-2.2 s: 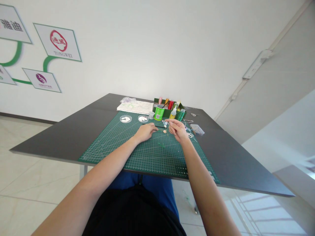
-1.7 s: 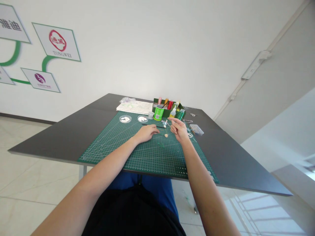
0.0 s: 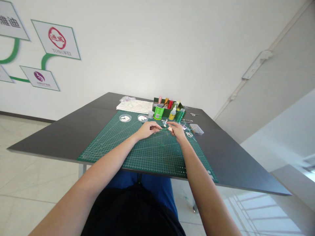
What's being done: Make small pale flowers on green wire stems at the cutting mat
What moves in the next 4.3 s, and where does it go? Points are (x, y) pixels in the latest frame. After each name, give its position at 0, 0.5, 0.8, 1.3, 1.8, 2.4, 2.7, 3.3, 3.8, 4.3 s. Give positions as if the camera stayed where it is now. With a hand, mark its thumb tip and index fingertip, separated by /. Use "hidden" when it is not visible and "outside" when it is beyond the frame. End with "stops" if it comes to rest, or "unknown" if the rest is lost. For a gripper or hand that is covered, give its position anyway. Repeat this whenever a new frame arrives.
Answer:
small pale flower on green wire stem: (169, 129) (166, 122) (165, 120) (163, 116) (161, 114) (158, 112) (156, 112) (155, 111) (161, 116) (164, 120)
thin green wrapping thread: (165, 127) (163, 125) hidden hidden hidden (157, 126) (158, 125) (168, 124) (167, 123) (159, 125)
left hand: (161, 130)/(162, 130) (160, 128)/(160, 125) (159, 127)/(160, 122) (157, 124)/(158, 121) (155, 122)/(156, 119) (153, 120)/(154, 118) (153, 120)/(153, 117) (152, 119)/(152, 117) (153, 122)/(155, 121) (156, 125)/(158, 124)
right hand: (167, 124)/(166, 123) (164, 126)/(163, 126) (164, 128)/(161, 127) (163, 129)/(160, 128) (163, 130)/(160, 130) (163, 130)/(160, 130) (165, 130)/(162, 129) (172, 128)/(170, 127) (168, 126)/(166, 125) (158, 133)/(156, 119)

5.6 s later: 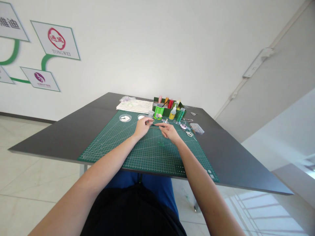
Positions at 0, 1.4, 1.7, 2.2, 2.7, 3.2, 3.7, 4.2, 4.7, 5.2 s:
small pale flower on green wire stem: (158, 117) (157, 118) (158, 121) (160, 124) (160, 128) (163, 132) (166, 136) (169, 136) (170, 133) (170, 129)
left hand: (152, 123)/(154, 121) (149, 123)/(152, 122) (149, 125)/(152, 124) (149, 126)/(153, 126) (152, 130)/(155, 130) (154, 132)/(157, 132) (157, 134)/(160, 136) (159, 136)/(162, 136) (160, 133)/(162, 134) (160, 131)/(162, 131)
right hand: (158, 127)/(154, 126) (158, 129)/(154, 129) (158, 130)/(153, 130) (157, 130)/(153, 130) (160, 126)/(156, 126) (163, 124)/(159, 123) (166, 122)/(161, 122) (167, 122)/(163, 122) (167, 123)/(164, 123) (165, 124)/(162, 126)

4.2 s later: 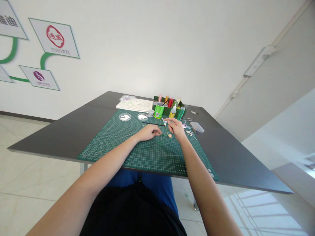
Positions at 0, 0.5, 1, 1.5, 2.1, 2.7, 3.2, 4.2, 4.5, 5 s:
small pale flower on green wire stem: (169, 135) (170, 132) (170, 128) (169, 123) (167, 122) (167, 120) (165, 119) (158, 114) (157, 114) (155, 112)
left hand: (159, 135)/(162, 135) (160, 132)/(162, 133) (160, 130)/(162, 130) (160, 127)/(160, 126) (159, 126)/(159, 125) (158, 125)/(160, 122) (157, 124)/(159, 122) (151, 121)/(153, 119) (149, 121)/(152, 119) (148, 119)/(150, 117)
right hand: (167, 120)/(163, 120) (167, 122)/(164, 122) (165, 123)/(162, 125) (165, 126)/(162, 125) (163, 126)/(161, 127) (164, 126)/(160, 127) (162, 127)/(159, 128) (161, 129)/(157, 130) stops

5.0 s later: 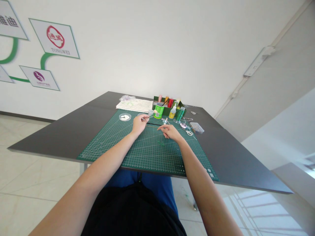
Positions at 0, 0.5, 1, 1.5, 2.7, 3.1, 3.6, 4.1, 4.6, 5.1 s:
small pale flower on green wire stem: (155, 112) (154, 111) (160, 117) (163, 119) (159, 123) (160, 127) (162, 131) (165, 136) (167, 138) (169, 137)
left hand: (148, 120)/(150, 117) (148, 119)/(150, 116) (152, 123)/(154, 121) (154, 124)/(156, 123) (150, 126)/(153, 126) (151, 128)/(155, 129) (155, 132)/(156, 132) (156, 134)/(159, 135) (158, 137)/(160, 137) (160, 137)/(161, 137)
right hand: (161, 129)/(157, 131) (170, 129)/(166, 130) (165, 126)/(165, 119) (155, 129)/(154, 124) (155, 133)/(150, 133) (156, 131)/(151, 131) (158, 128)/(154, 129) (161, 125)/(157, 126) (164, 122)/(160, 122) (165, 122)/(162, 122)

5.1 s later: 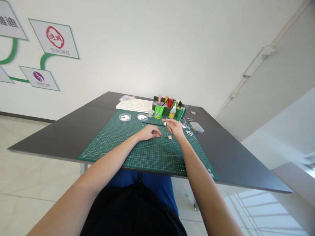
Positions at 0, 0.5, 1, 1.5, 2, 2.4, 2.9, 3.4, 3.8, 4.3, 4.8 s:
small pale flower on green wire stem: (169, 137) (170, 134) (170, 128) (169, 125) (167, 123) (166, 121) (163, 116) (158, 113) (156, 113) (154, 113) (155, 116)
left hand: (160, 137)/(161, 137) (161, 135)/(162, 135) (162, 130)/(161, 130) (161, 128)/(159, 127) (161, 127)/(159, 125) (159, 125)/(159, 123) (156, 122)/(157, 120) (152, 120)/(154, 118) (150, 120)/(152, 117) (148, 120)/(150, 117) (147, 122)/(150, 120)
right hand: (166, 122)/(162, 122) (164, 124)/(161, 124) (163, 126)/(161, 127) (163, 128)/(160, 127) (161, 127)/(161, 129) (162, 128)/(158, 129) (161, 129)/(157, 130) (160, 129)/(157, 130) (159, 131)/(156, 131) (158, 131)/(155, 133) (157, 132)/(153, 133)

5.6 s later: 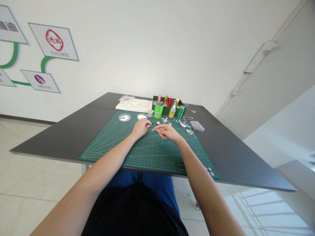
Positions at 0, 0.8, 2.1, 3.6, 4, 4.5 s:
small pale flower on green wire stem: (157, 123) (160, 129) (166, 135) (168, 131) (168, 128) (167, 125)
left hand: (149, 126)/(152, 126) (152, 131)/(155, 131) (155, 133)/(159, 134) (159, 130)/(161, 131) (158, 129)/(159, 129) (157, 127)/(159, 125)
right hand: (156, 130)/(152, 132) (157, 128)/(154, 129) (162, 126)/(158, 125) (162, 128)/(159, 128) stops

